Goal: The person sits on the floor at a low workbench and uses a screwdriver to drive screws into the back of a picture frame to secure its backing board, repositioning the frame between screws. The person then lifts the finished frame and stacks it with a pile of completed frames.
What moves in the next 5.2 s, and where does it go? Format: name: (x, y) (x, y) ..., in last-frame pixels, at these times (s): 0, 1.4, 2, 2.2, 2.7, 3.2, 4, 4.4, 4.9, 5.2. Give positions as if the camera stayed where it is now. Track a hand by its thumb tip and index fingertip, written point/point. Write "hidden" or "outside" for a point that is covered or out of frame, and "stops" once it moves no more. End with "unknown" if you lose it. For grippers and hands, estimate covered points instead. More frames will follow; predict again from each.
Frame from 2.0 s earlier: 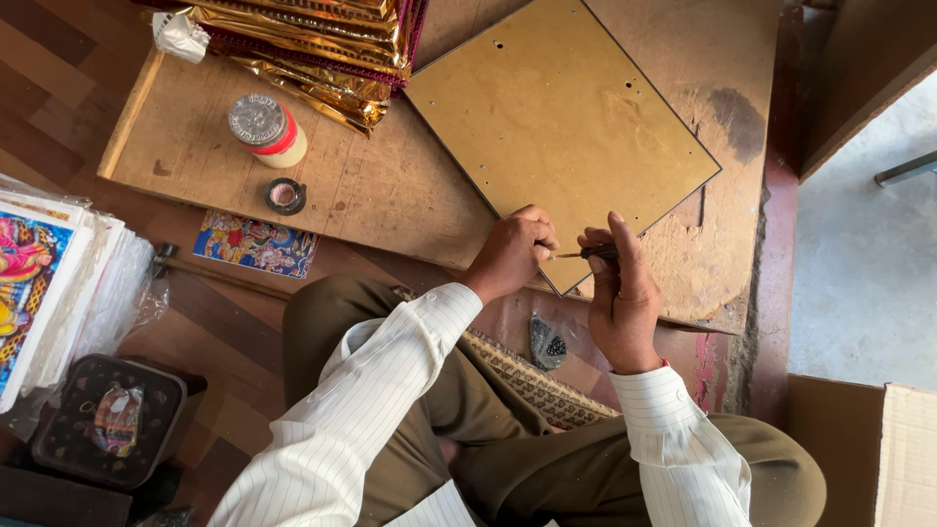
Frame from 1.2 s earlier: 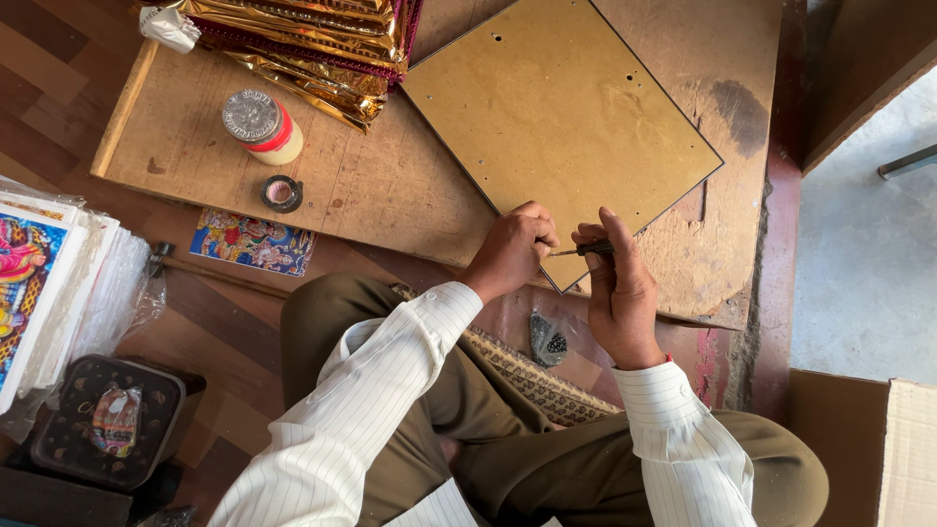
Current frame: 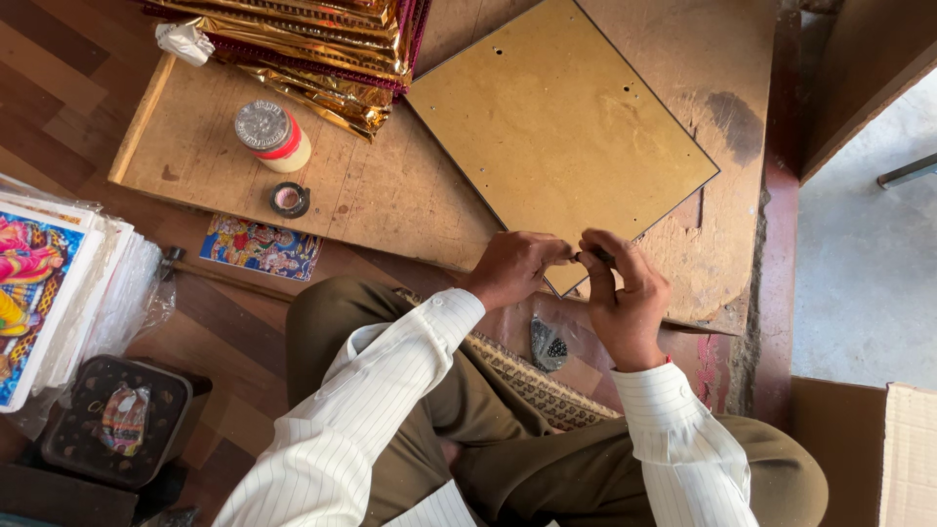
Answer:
black-handled screwdriver: (589, 256) (591, 261) (601, 268) (597, 267) (616, 256) (606, 259) (612, 258) stops
left hand: (552, 256)/(568, 252) (573, 249)/(584, 235) (560, 250)/(563, 257) (561, 253)/(569, 256) (554, 259)/(567, 259) (568, 265)/(570, 263) (564, 252)/(572, 261) (563, 254)/(570, 259) (570, 260)/(572, 252) (568, 253)/(566, 263)
right hand: (588, 250)/(593, 233) (603, 275)/(596, 261) (605, 281)/(621, 274) (624, 289)/(600, 261) (621, 256)/(622, 257) (635, 276)/(602, 258) (626, 269)/(609, 255) (622, 264)/(620, 265) (613, 269)/(613, 258) (612, 268)/(613, 260)

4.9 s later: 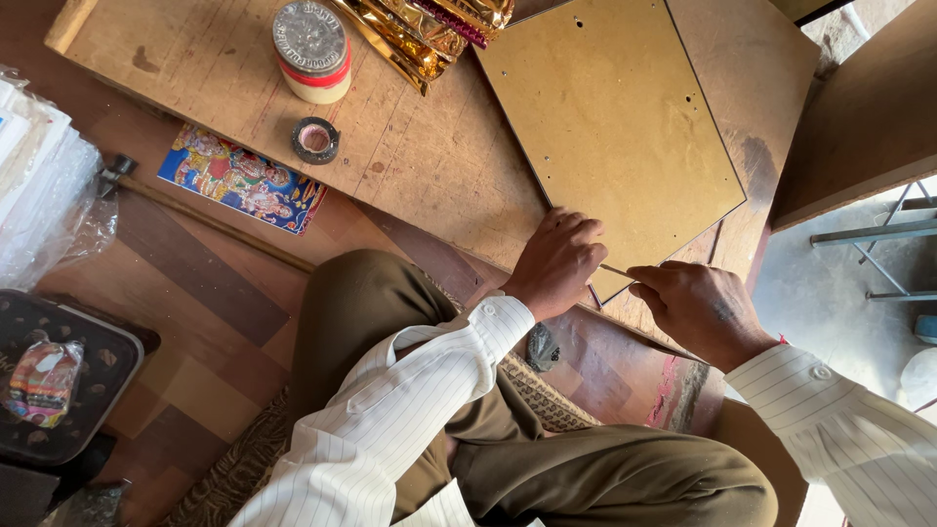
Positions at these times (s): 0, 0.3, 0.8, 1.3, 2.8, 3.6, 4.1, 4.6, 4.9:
picture frame with tan backing board: (609, 136) (609, 136) (609, 136) (609, 136) (609, 136) (616, 135) (601, 124) (586, 124) (593, 139)
black-handled screwdriver: (634, 278) (633, 279) (627, 278) (626, 275) (628, 271) (716, 321) (555, 340) (530, 335) (533, 334)
left hand: (586, 268)/(590, 260) (584, 259)/(580, 270) (582, 260)/(582, 269) (583, 259)/(584, 266) (585, 258)/(585, 267) (581, 244)/(539, 206) (531, 214)/(504, 138) (476, 191)/(465, 107) (476, 186)/(471, 124)
right hand: (633, 289)/(631, 277) (631, 288)/(630, 279) (631, 279)/(629, 279) (643, 290)/(638, 276) (626, 270)/(626, 276) (718, 316)/(718, 310) (553, 353)/(545, 345) (531, 347)/(534, 346) (535, 348)/(536, 345)

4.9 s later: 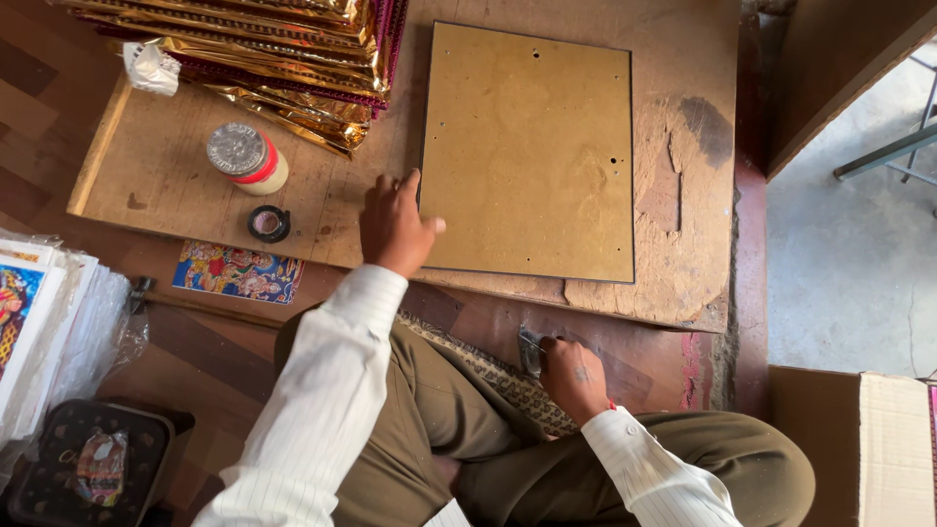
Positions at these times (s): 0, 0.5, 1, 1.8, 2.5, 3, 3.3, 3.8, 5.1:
black-handled screwdriver: (539, 347) (572, 329) (552, 333) (536, 310) (531, 318) (530, 320) (529, 319) (532, 317) (537, 312)
left hand: (436, 224)/(413, 173) (502, 265)/(505, 252) (532, 315)/(532, 308) (516, 268)/(515, 269) stops
right hand: (543, 359)/(544, 357) (555, 334)/(549, 329) (547, 312)/(542, 318) (538, 312)/(535, 277) (532, 320)/(530, 280) (529, 325)/(531, 279) (527, 324)/(531, 279) (524, 317)/(530, 280) (526, 311)/(533, 278)

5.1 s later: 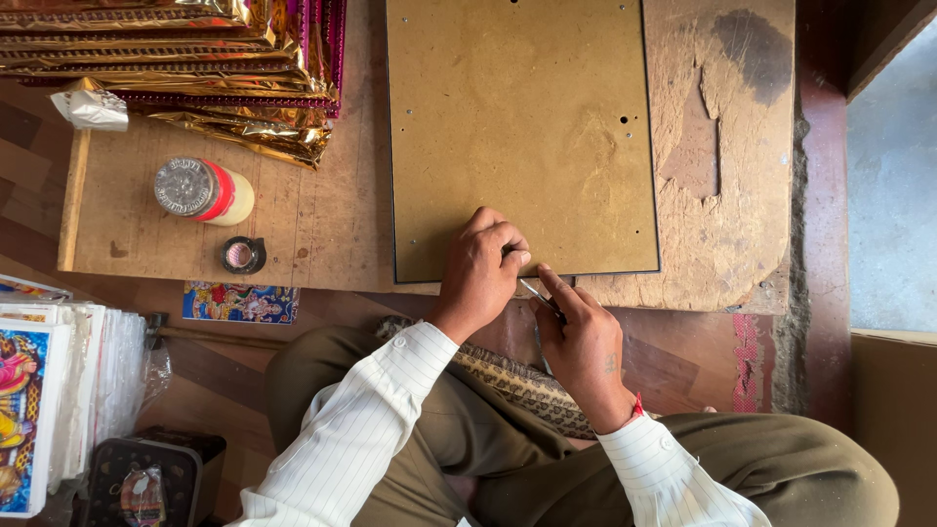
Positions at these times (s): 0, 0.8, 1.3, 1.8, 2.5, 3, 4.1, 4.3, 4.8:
black-handled screwdriver: (550, 303) (552, 301) (551, 301) (614, 284) (595, 281) (593, 277) (606, 277) (603, 274) (617, 297)
left hand: (523, 252)/(516, 254) (524, 250)/(521, 248) (526, 251)/(522, 250) (527, 247)/(525, 244) (528, 245)/(526, 245) (529, 241)/(526, 243) (526, 244)/(525, 247) (526, 241)/(525, 244) (531, 245)/(532, 241)
right hand: (538, 303)/(542, 265) (541, 302)/(543, 264) (541, 303)/(544, 267) (602, 289)/(600, 261) (575, 286)/(574, 270) (575, 283)/(574, 266) (584, 280)/(587, 255) (586, 279)/(589, 256) (611, 304)/(614, 288)

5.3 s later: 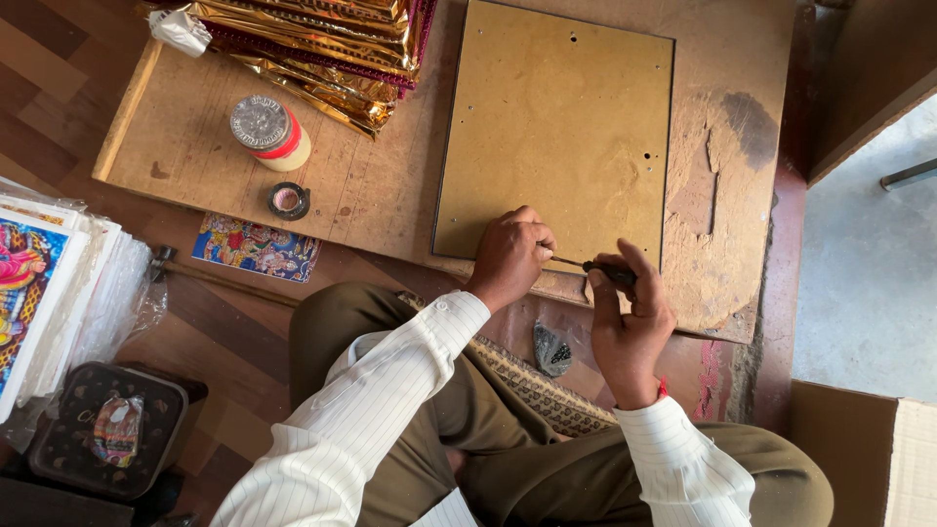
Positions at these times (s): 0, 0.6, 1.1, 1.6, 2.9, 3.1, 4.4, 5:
black-handled screwdriver: (594, 268) (594, 258) (594, 259) (592, 261) (584, 265) (592, 265) (592, 236) (593, 232)
left hand: (548, 251)/(546, 250) (544, 250)/(548, 249) (545, 251)/(548, 252) (544, 249)/(548, 251) (542, 250)/(550, 251) (545, 250)/(552, 250) (549, 244)/(573, 242) (577, 239)/(582, 235)
right hand: (601, 273)/(623, 244) (589, 254)/(621, 224) (591, 256)/(621, 229) (587, 257)/(612, 233) (577, 265)/(600, 256) (580, 260)/(611, 264) (594, 235)/(610, 218) (579, 224)/(608, 225)

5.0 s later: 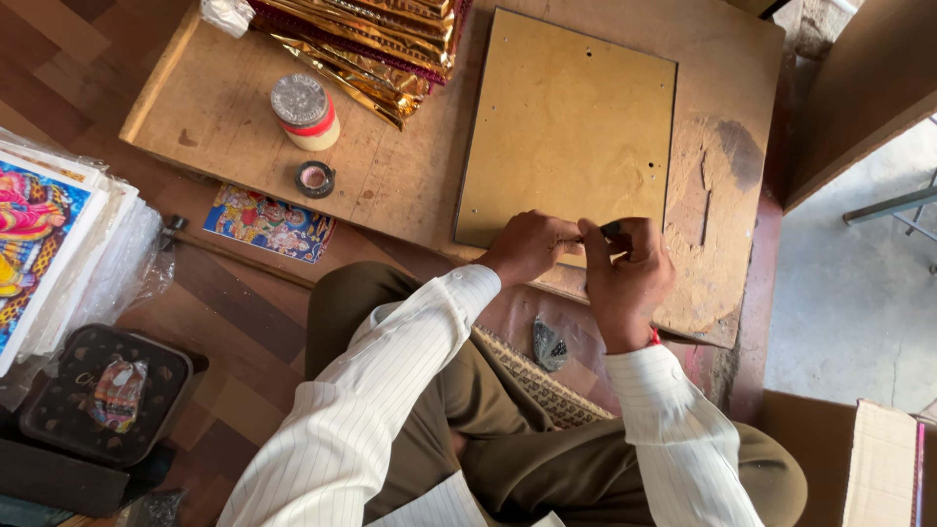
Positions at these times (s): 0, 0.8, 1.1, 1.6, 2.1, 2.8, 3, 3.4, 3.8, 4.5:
right hand: (586, 225)/(612, 228) (604, 233)/(614, 232) (604, 232)/(615, 220) (597, 227)/(622, 244) (595, 228)/(597, 204) (601, 231)/(600, 218) (600, 229)/(610, 223) (602, 224)/(604, 212) (599, 223)/(615, 234) (598, 225)/(605, 203)

